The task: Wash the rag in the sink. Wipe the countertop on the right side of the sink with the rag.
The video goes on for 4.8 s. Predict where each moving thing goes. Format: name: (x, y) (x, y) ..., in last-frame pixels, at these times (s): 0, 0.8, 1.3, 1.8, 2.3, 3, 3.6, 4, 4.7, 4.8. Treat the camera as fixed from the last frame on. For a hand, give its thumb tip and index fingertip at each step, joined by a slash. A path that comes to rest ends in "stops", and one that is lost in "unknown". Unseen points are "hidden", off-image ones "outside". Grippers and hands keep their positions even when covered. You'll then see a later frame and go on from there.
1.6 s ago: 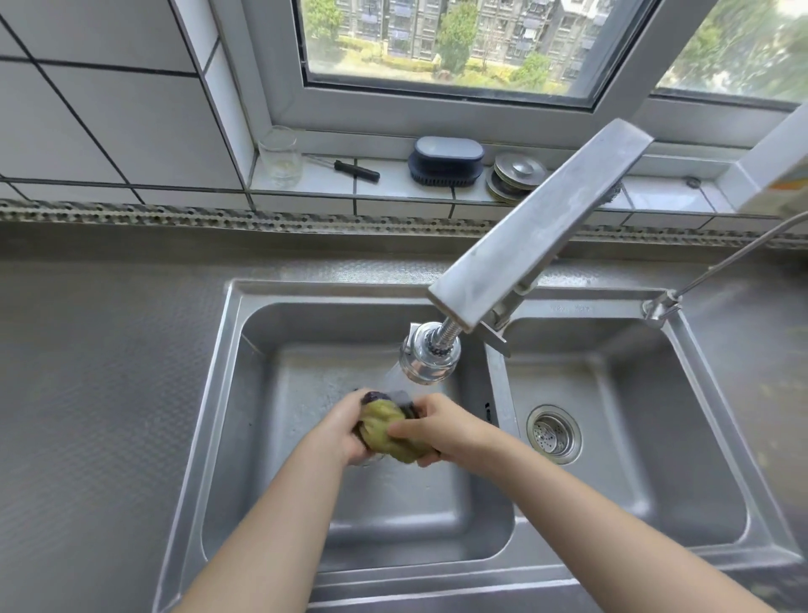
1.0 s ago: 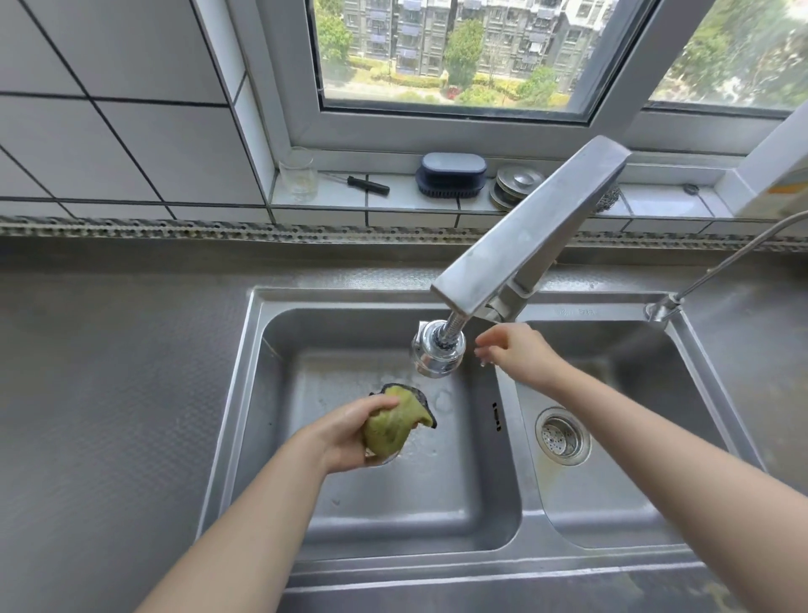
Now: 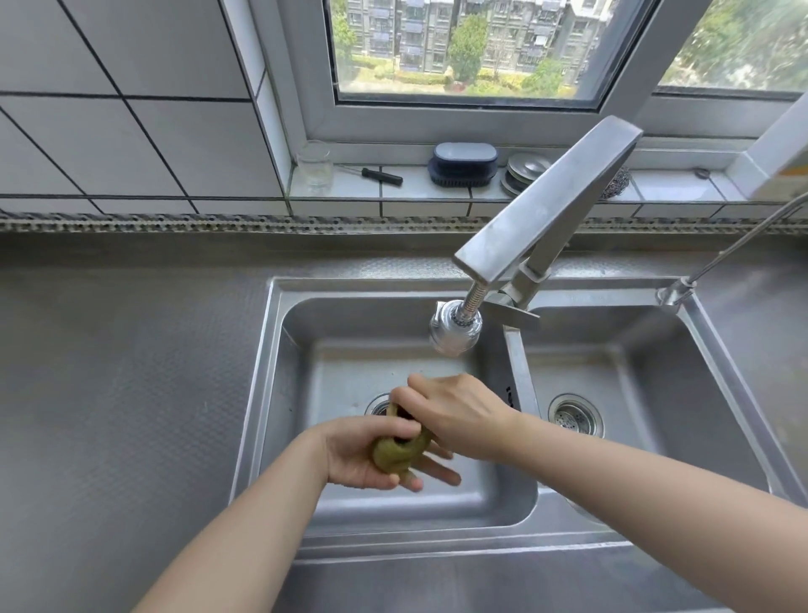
yellow-green rag with black trim: (401, 445) (417, 417) (397, 409) (416, 431) (410, 451) (470, 489) (640, 579) (605, 574) (754, 583) (755, 572)
left hand: (430, 432)/(449, 457) (379, 420)/(381, 409) (392, 440)/(388, 387) (401, 454)/(394, 428) (432, 469)/(427, 431) (427, 462)/(464, 461) (559, 516)/(558, 520) (515, 530)/(495, 503) (516, 549)/(499, 531) (515, 550)/(499, 533)
right hand: (426, 419)/(411, 406) (417, 446)/(429, 435) (422, 412)/(422, 405) (432, 399)/(432, 393) (427, 413)/(415, 418) (497, 468)/(518, 471) (707, 559)/(728, 559) (645, 595)/(614, 563) (720, 552)/(704, 516) (719, 543)/(717, 515)

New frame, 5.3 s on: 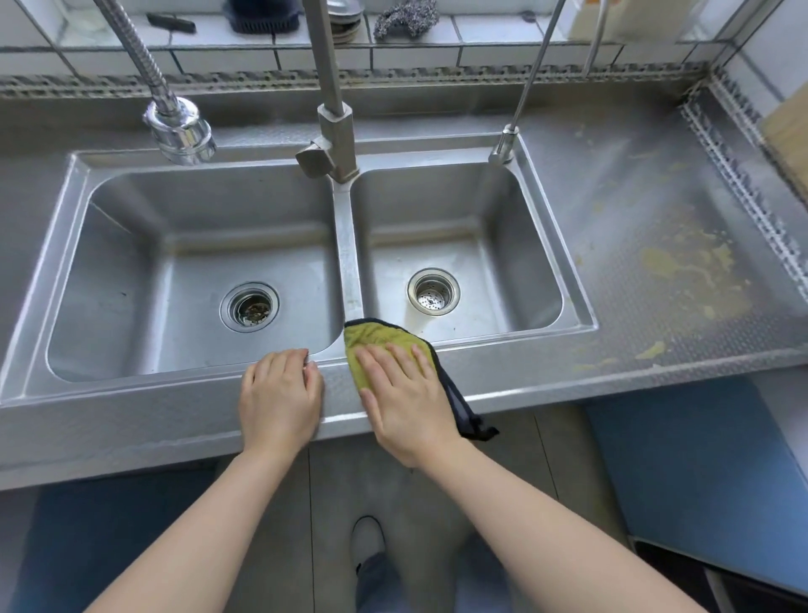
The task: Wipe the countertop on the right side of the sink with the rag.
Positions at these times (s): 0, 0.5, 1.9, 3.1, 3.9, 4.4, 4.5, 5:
yellow-green rag with black trim: (404, 377) (571, 363) (620, 314) (756, 271) (657, 145) (635, 138) (607, 144) (611, 138)
left hand: (306, 367)/(301, 361) (390, 370)/(381, 355) (503, 340)/(486, 348) (560, 253)/(520, 259) (559, 232)/(531, 244) (561, 231)/(535, 242) stops
right hand: (368, 387)/(367, 351) (542, 363)/(527, 332) (590, 317)/(587, 277) (735, 261)/(739, 232) (639, 136)/(635, 113) (620, 127)/(607, 110) (589, 139)/(569, 124) (600, 128)/(586, 111)

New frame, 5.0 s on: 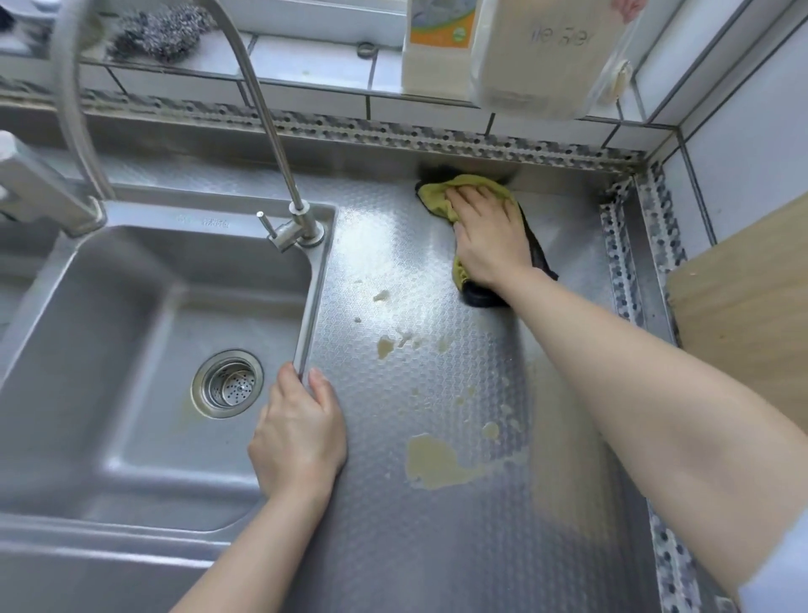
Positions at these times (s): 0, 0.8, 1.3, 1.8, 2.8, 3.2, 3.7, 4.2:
yellow-green rag with black trim: (480, 235) (574, 248) (388, 332) (362, 343) (383, 412) (382, 521) (378, 365) (454, 456)
left hand: (311, 374)/(299, 379) (309, 372)/(297, 376) (305, 373)/(299, 380) (295, 441)/(286, 453) (289, 436)/(286, 444) (205, 520)/(188, 560) (209, 504)/(195, 536) (195, 573)/(196, 531)
right hand: (461, 221)/(452, 191) (558, 233)/(562, 207) (356, 337)/(343, 292) (326, 350)/(318, 311) (351, 412)/(357, 358) (343, 521)/(362, 454) (342, 368)/(349, 322) (427, 456)/(436, 402)

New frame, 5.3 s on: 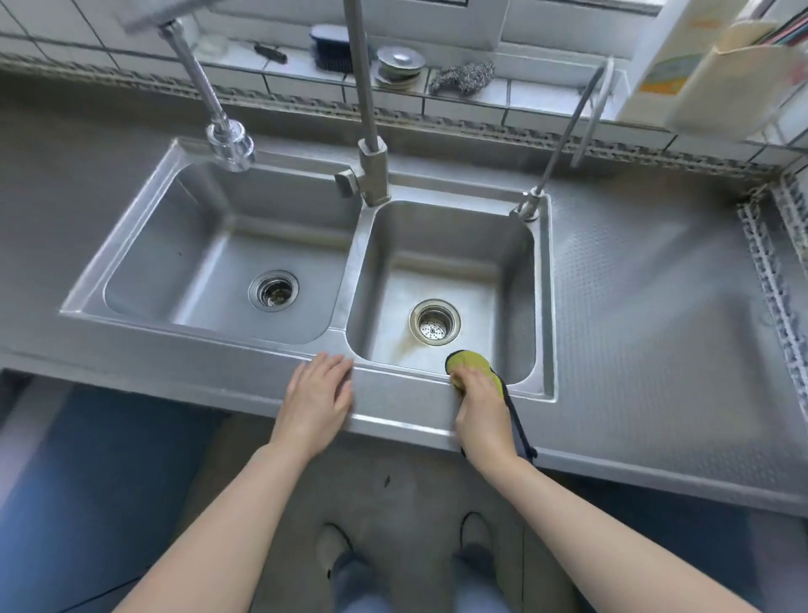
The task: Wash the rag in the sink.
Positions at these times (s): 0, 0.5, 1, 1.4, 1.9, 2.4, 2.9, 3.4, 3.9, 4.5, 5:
yellow-green rag with black trim: (482, 394) (295, 347) (256, 270) (239, 232) (227, 213) (267, 224) (256, 236) (253, 241) (264, 235) (247, 239) (256, 232)
metal faucet lever handle: (347, 182) (347, 182) (336, 170) (346, 172) (321, 154) (268, 124) stops
left hand: (347, 380)/(350, 356) (283, 347)/(275, 282) (254, 263)/(258, 266) (237, 223)/(241, 215) (230, 202)/(234, 197) (265, 213)/(277, 216) (236, 221)/(237, 225) (256, 231)/(261, 239) (257, 208)/(263, 218) (265, 233)/(266, 235) (252, 212)/(271, 235)
right hand: (473, 399)/(453, 375) (281, 316)/(272, 306) (319, 175)/(317, 171) (345, 181)/(361, 184) (349, 201)/(350, 201) (271, 241)/(276, 235) (282, 227)/(283, 226) (244, 214)/(239, 217) (295, 219)/(298, 239) (239, 220)/(230, 217) (257, 208)/(253, 207)

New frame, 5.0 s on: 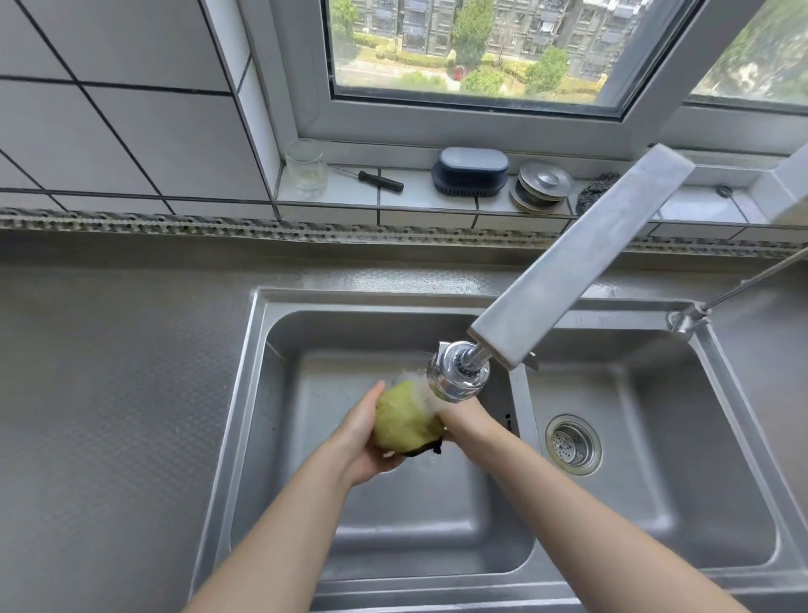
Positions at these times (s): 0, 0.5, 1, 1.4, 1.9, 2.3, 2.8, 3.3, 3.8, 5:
yellow-green rag with black trim: (408, 418) (425, 429) (395, 415) (420, 427) (415, 411) (433, 409) (434, 425) (410, 439) (419, 451) (432, 409)
left hand: (386, 384)/(411, 406) (434, 389)/(434, 404) (386, 398)/(399, 406) (418, 397)/(421, 414) (411, 386)/(403, 386) (424, 388)/(423, 384) (430, 401)/(424, 400) (388, 400)/(405, 413) (445, 487)/(437, 478) (408, 421)/(398, 414)
right hand: (413, 393)/(408, 392) (433, 403)/(433, 416) (406, 399)/(391, 399) (409, 409)/(419, 419) (426, 405)/(416, 402) (489, 378)/(478, 377) (463, 437)/(452, 384) (423, 452)/(427, 439) (434, 426)/(425, 420) (476, 495)/(461, 463)

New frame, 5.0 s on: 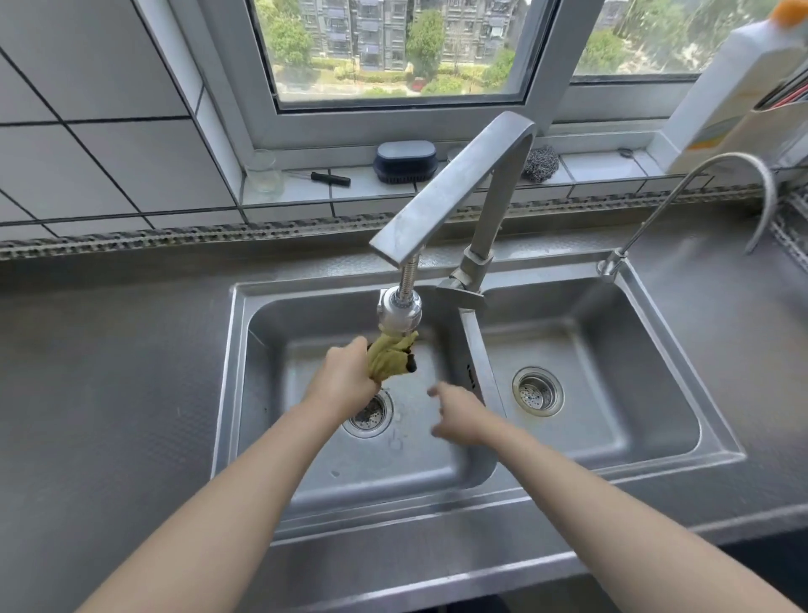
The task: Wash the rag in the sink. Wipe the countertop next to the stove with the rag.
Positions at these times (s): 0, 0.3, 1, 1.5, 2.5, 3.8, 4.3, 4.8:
yellow-green rag with black trim: (391, 356) (415, 389) (566, 407) outside outside outside outside outside
left hand: (373, 369)/(363, 364) (440, 418)/(413, 403) (560, 381)/(574, 397) outside outside outside outside outside
right hand: (440, 426)/(427, 405) (424, 388)/(417, 395) (603, 396)/(590, 404) outside outside outside outside outside

